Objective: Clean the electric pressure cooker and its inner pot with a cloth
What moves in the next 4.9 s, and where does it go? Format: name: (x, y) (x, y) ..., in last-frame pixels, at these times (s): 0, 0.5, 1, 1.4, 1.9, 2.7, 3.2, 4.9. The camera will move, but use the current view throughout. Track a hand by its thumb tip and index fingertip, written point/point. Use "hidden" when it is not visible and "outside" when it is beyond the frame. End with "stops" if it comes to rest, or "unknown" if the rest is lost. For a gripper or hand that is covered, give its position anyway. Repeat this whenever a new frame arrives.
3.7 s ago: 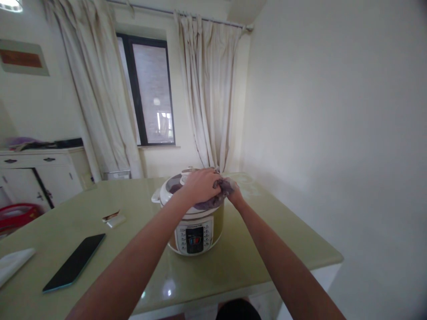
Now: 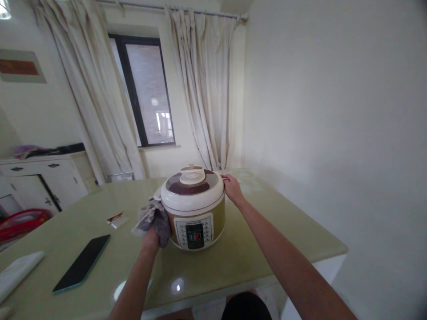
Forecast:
purple-gray patterned cloth: (157, 220) (161, 218) (184, 216) (219, 219) (223, 200) (203, 194) (160, 185) (231, 180)
left hand: (170, 219)/(168, 207) (167, 198)/(168, 203) (189, 222)/(188, 218) (235, 231)/(234, 230) (239, 215)/(239, 216) (199, 184)/(201, 184) (161, 180)/(160, 178) (227, 171)/(226, 174)

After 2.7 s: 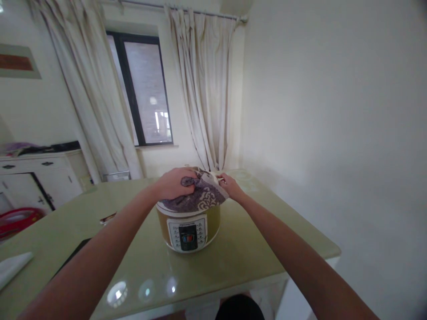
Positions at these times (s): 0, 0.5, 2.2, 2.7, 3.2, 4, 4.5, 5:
purple-gray patterned cloth: (197, 196) (154, 186) (226, 182) (224, 183) (206, 190) (158, 193) (154, 234) (155, 236)
left hand: (192, 186)/(195, 186) (155, 181)/(155, 179) (222, 173)/(221, 175) (225, 178)/(226, 176) (204, 182)/(210, 178) (154, 186)/(158, 184) (159, 213)/(158, 213) (156, 221)/(155, 220)

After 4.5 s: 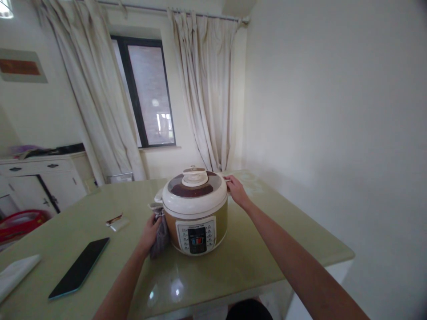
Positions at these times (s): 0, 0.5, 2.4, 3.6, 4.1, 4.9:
purple-gray patterned cloth: (161, 236) (163, 238) (218, 194) (219, 195) (177, 205) (227, 214)
left hand: (166, 215)/(165, 215) (163, 223)/(162, 222) (216, 172)/(223, 162) (165, 217)/(179, 209) (172, 219)/(182, 218) (159, 221)/(161, 211)
right hand: (227, 182)/(222, 180) (227, 182)/(222, 181) (246, 170)/(235, 165) (200, 206)/(202, 192) (147, 222)/(151, 223) (226, 204)/(230, 194)

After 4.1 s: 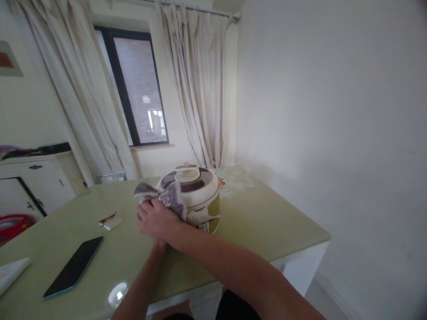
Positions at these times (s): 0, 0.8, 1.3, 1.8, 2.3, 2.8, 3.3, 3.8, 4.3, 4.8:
purple-gray patterned cloth: (170, 201) (218, 207) (221, 226) (223, 211) (234, 225) (223, 190) (218, 198) (223, 206) (215, 212) (200, 227)
white and gold electric pressure cooker: (192, 201) (189, 208) (187, 207) (188, 203) (183, 205) (189, 204) stops
left hand: (166, 215)/(175, 213) (153, 217)/(155, 208) (212, 200)/(208, 184) (187, 202)/(189, 186) (218, 202)/(213, 186) (203, 214)/(207, 200) (178, 182)/(185, 175) (171, 178)/(185, 176) stops
right hand: (141, 218)/(145, 219) (218, 197)/(221, 189) (223, 198)/(221, 197) (220, 178)/(219, 177) (225, 195)/(222, 188) (218, 175)/(219, 168) (198, 188)/(195, 177) (203, 185)/(201, 177) (195, 202)/(195, 192) (161, 243)/(166, 243)

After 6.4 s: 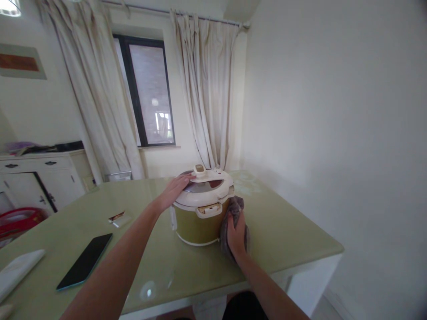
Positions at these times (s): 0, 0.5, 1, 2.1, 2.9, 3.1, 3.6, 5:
purple-gray patterned cloth: (232, 224) (200, 233) (218, 235) (196, 239) (188, 242) (186, 230) (184, 251) (223, 234)
left hand: (188, 178)/(195, 177) (188, 179)/(196, 178) (192, 184)/(197, 180) (190, 179)/(197, 178) (189, 166)/(195, 181) (189, 166)/(192, 183) (193, 171)/(195, 178) (208, 213)/(196, 189)
right hand: (231, 214)/(235, 206) (167, 232)/(165, 226) (215, 248)/(211, 249) (164, 236)/(164, 227) (159, 206)/(160, 206) (173, 193)/(174, 186) (155, 207)/(154, 198) (217, 217)/(212, 199)

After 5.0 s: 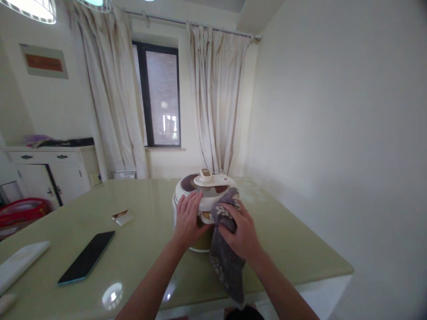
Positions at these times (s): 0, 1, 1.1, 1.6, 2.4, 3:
purple-gray patterned cloth: (226, 242) (229, 247) (221, 252) (233, 240) (235, 220) (239, 212)
white and gold electric pressure cooker: (204, 211) (204, 212) (204, 213) (209, 211) (211, 216) (207, 214)
left hand: (212, 219)/(202, 193) (229, 213)/(234, 196) (227, 211)/(233, 196) (222, 213)/(232, 202) (219, 216)/(218, 200) (210, 216)/(215, 195)
right hand: (221, 224)/(217, 205) (236, 208)/(235, 201) (228, 221)/(236, 209) (244, 206)/(240, 201) (211, 195)/(205, 190) (222, 190)/(219, 181)

